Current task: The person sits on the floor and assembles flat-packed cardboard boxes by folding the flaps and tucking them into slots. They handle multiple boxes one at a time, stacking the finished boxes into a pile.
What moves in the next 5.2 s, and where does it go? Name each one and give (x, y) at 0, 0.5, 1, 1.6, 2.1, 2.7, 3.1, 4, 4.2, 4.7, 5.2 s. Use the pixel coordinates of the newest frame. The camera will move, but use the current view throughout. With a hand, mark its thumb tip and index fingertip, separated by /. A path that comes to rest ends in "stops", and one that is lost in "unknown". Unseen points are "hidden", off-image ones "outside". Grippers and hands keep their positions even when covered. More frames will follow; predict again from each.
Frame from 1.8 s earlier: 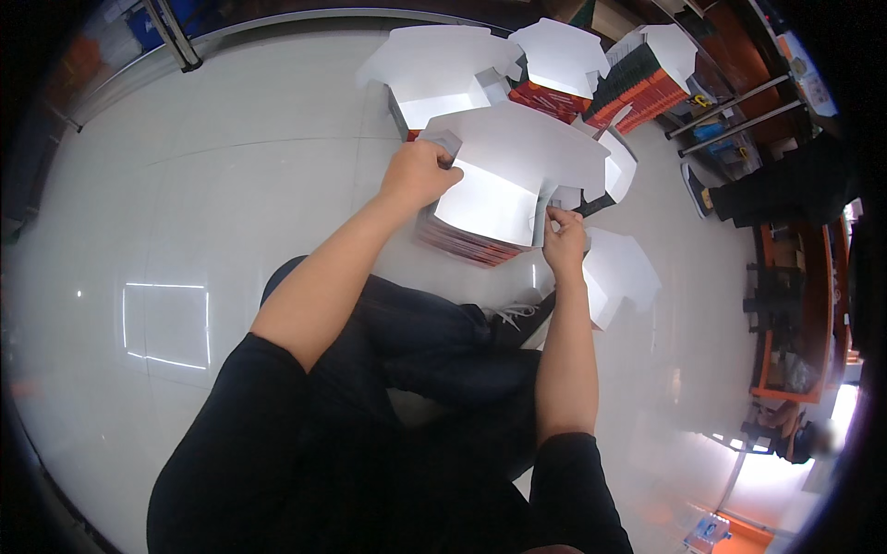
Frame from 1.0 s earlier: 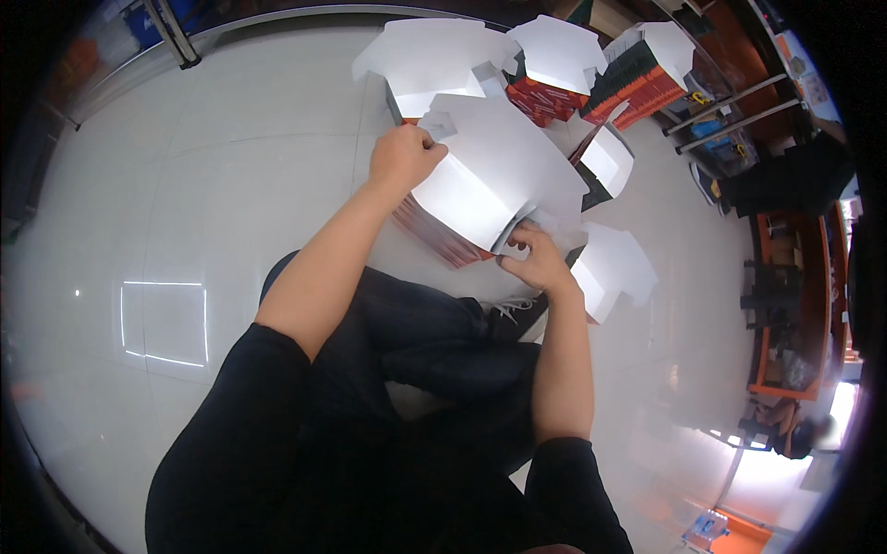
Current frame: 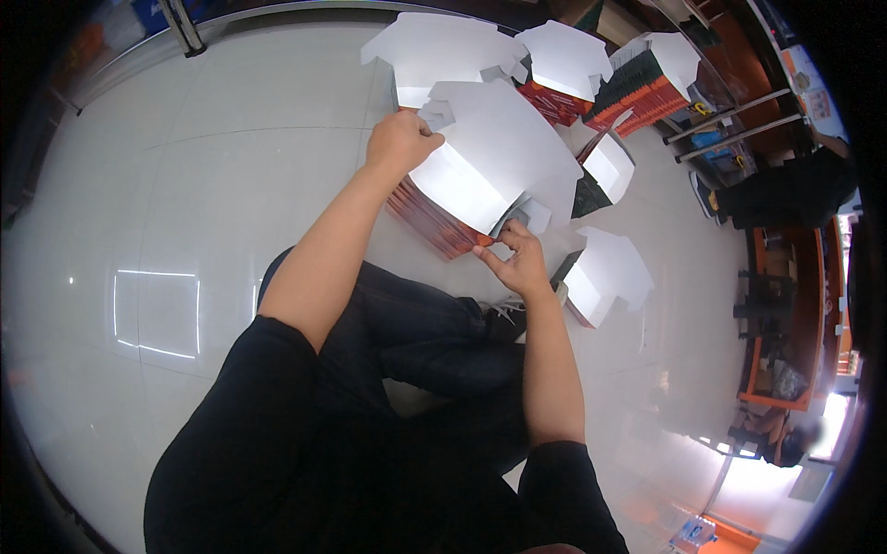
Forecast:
stack of nested red cardboard boxes: (464, 191) (463, 192) (470, 196) (494, 207) (495, 210) (503, 219) (499, 216) (458, 187) (454, 177) (442, 176) (469, 207)
left hand: (440, 141)/(425, 138) (438, 144)/(427, 140) (446, 146)/(438, 139) (459, 163)/(453, 156) (458, 172)/(455, 157) (468, 184)/(454, 181) (469, 182)/(451, 177) (491, 195)/(472, 191) (482, 197)/(463, 198) (484, 199)/(466, 205) (450, 174)/(402, 170)
right hand: (479, 251)/(488, 237) (484, 255)/(498, 245) (503, 224)/(507, 236) (539, 218)/(541, 219) (542, 209)/(544, 219) (543, 226)/(552, 228) (539, 219)/(547, 224) (483, 207)/(487, 214) (479, 206)/(482, 212) (474, 208)/(476, 216) (506, 212)/(509, 209)

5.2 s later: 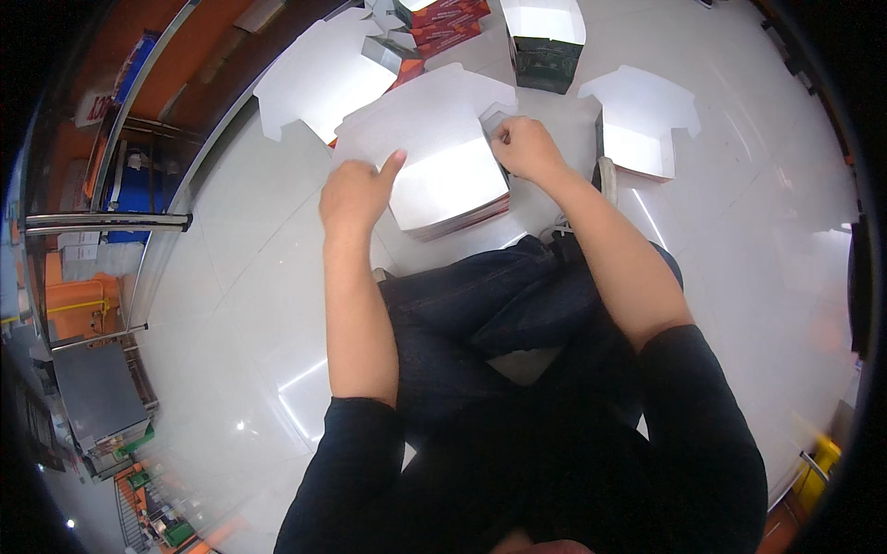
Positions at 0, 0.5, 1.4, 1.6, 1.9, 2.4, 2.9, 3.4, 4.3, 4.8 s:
stack of nested red cardboard boxes: (441, 173) (448, 169) (457, 154) (459, 149) (462, 151) (475, 199) stops
red and white cardboard box: (638, 127) (638, 127) (638, 127) (638, 127) (638, 127) (649, 132) (486, 102) (428, 100) (456, 112) (445, 112)
left hand: (407, 159)/(375, 187) (397, 192)/(388, 181) (365, 138)/(350, 136) (365, 135)/(356, 138) (365, 132)/(358, 133) (352, 132)/(315, 118) (444, 133)/(427, 104) (376, 114)/(371, 102) (417, 122)/(407, 144) (406, 150)/(402, 149)
right hand: (492, 139)/(496, 133) (511, 147)/(503, 136) (519, 141)/(517, 137) (518, 142)/(518, 133) (510, 135)/(522, 125) (609, 137)/(612, 133) (464, 185)/(458, 160) (556, 38)/(567, 50) (528, 78)/(538, 87) (535, 96)/(525, 99)

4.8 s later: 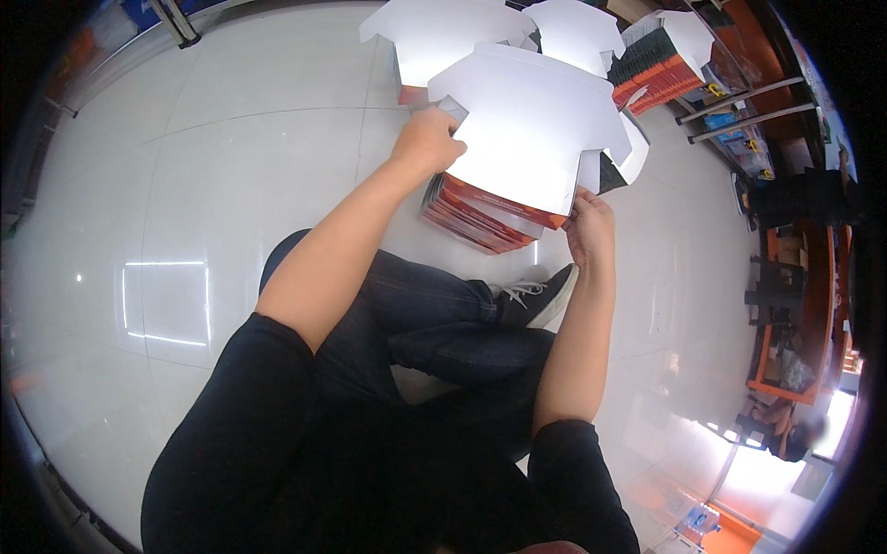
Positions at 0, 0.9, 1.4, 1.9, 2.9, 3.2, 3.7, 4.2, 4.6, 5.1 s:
stack of nested red cardboard boxes: (478, 224) (472, 215) (464, 212) (456, 211) (468, 210) (495, 222) (506, 226) stops
red and white cardboard box: (518, 150) (505, 147) (494, 147) (489, 145) (501, 151) (529, 165) (534, 208) stops
red and white cardboard box: (441, 42) (441, 42) (441, 42) (441, 42) (441, 42) (441, 42) (458, 32) (616, 152) (595, 154) (581, 164)
left hand: (456, 145)/(450, 141) (449, 140)/(447, 131) (445, 134)/(441, 124) (440, 133)/(438, 121) (455, 133)/(438, 134) (468, 132)/(450, 129) (396, 62)/(392, 62) (522, 169)/(533, 157) (541, 136)/(514, 127) (536, 148)/(509, 143)
right hand: (575, 191)/(563, 186) (546, 203)/(542, 188) (526, 223)/(537, 213) (504, 235)/(524, 227) (534, 208)/(540, 197) (556, 220)/(561, 202) (583, 239)/(601, 221) (692, 211)/(676, 193) (664, 197)/(634, 189) (648, 194)/(626, 188)

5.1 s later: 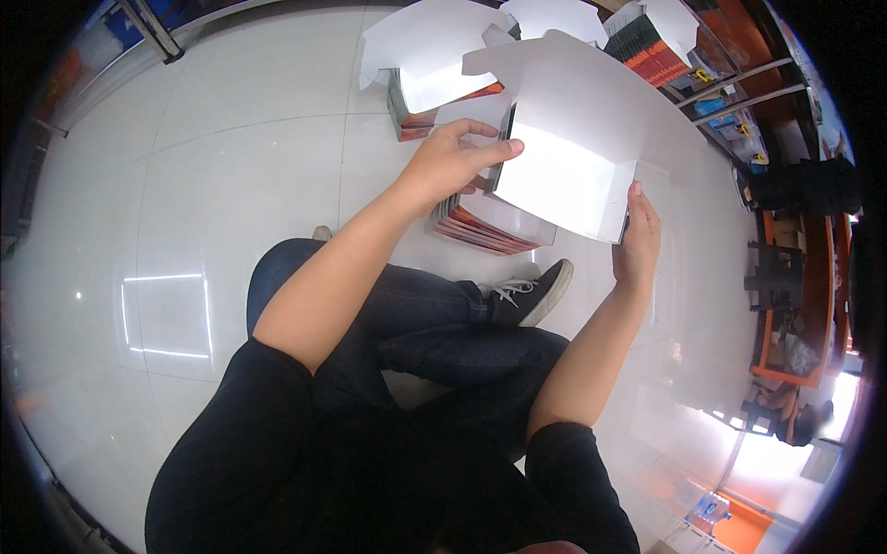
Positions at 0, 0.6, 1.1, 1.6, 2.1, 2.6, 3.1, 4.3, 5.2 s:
stack of nested red cardboard boxes: (488, 226) (488, 226) (488, 226) (488, 226) (465, 216) (463, 213) (463, 220) (463, 218) (467, 232)
red and white cardboard box: (568, 159) (534, 163) (522, 151) (509, 147) (500, 145) (499, 144) (503, 153) (504, 148) (515, 175)
left hand: (521, 146)/(494, 142) (494, 140)/(458, 153) (463, 162)/(454, 155) (451, 148)/(441, 145) (449, 146)/(438, 140) (450, 146)/(439, 137) (448, 141)/(436, 134) (463, 128)/(442, 132) (431, 128)/(422, 132)
right hand: (640, 186)/(617, 181) (595, 186)/(576, 189) (582, 195)/(572, 183) (557, 193)/(554, 184) (548, 192)/(548, 182) (548, 205)/(545, 188) (530, 233)/(538, 212) (544, 185)/(551, 200) (556, 214)/(561, 202)

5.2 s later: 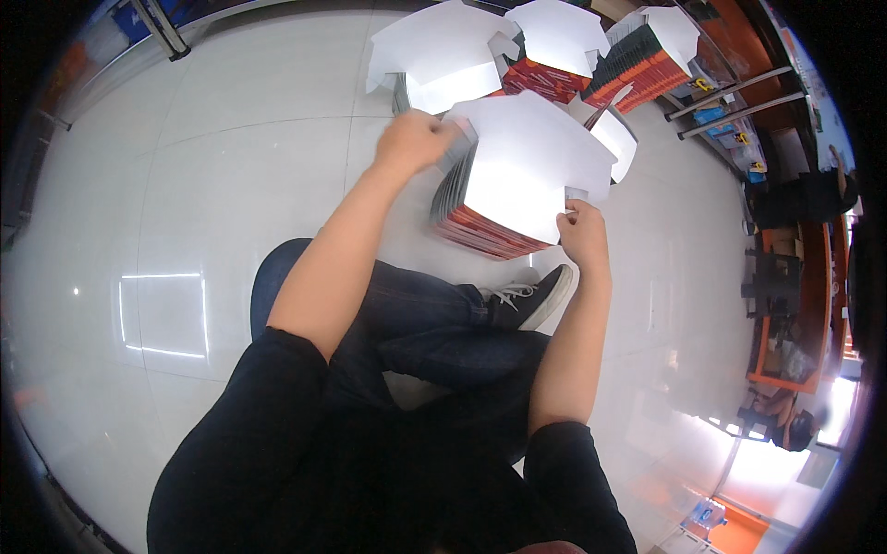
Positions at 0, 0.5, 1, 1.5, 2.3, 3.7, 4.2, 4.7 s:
stack of nested red cardboard boxes: (488, 231) (512, 249) (540, 252) (540, 252) (540, 252) (512, 237) (527, 240) (515, 242)
red and white cardboard box: (524, 180) (538, 199) (541, 203) hidden hidden hidden hidden hidden
red and white cardboard box: (443, 66) (460, 96) (467, 41) (636, 172) (568, 204) (549, 175) (564, 177) (576, 205)
left hand: (449, 135)/(439, 138) (438, 148)/(435, 131) (435, 80)/(453, 66) (580, 213)/(603, 185) (521, 183)/(488, 178) (487, 164)/(475, 147) (489, 163)/(472, 143) (470, 140)/(453, 118)
right hand: (561, 217)/(565, 206) (567, 243)/(573, 233) (604, 237)/(610, 222) (695, 215)/(687, 207) (614, 224)/(613, 212) (571, 217)/(569, 210) (561, 228)/(560, 220) (522, 226)/(523, 211)

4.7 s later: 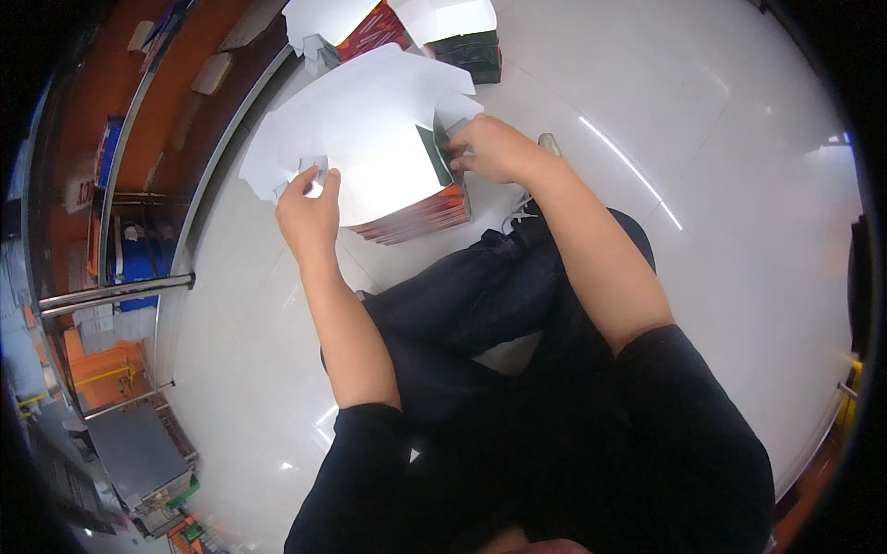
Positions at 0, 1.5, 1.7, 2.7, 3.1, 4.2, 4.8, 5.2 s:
stack of nested red cardboard boxes: (413, 215) (454, 222) (463, 221) (441, 226) (432, 227) (360, 215) (349, 217) (341, 225)
red and white cardboard box: (381, 152) (365, 137) (370, 139) (393, 157) (402, 150) (320, 118) (313, 115) (313, 115)
left hand: (334, 172)/(315, 170) (421, 132)/(404, 155) (428, 122)/(432, 159) (348, 201)/(363, 199) (342, 201)/(374, 181) (302, 220)/(327, 186) (299, 231)/(328, 185) (312, 224)/(343, 181)
right hand: (459, 165)/(450, 150) (464, 175)/(458, 170) (468, 171)/(465, 170) (461, 159)/(470, 154) (447, 113)/(446, 130) (446, 128)/(428, 97) (444, 127)/(424, 99) (436, 131)/(424, 96)

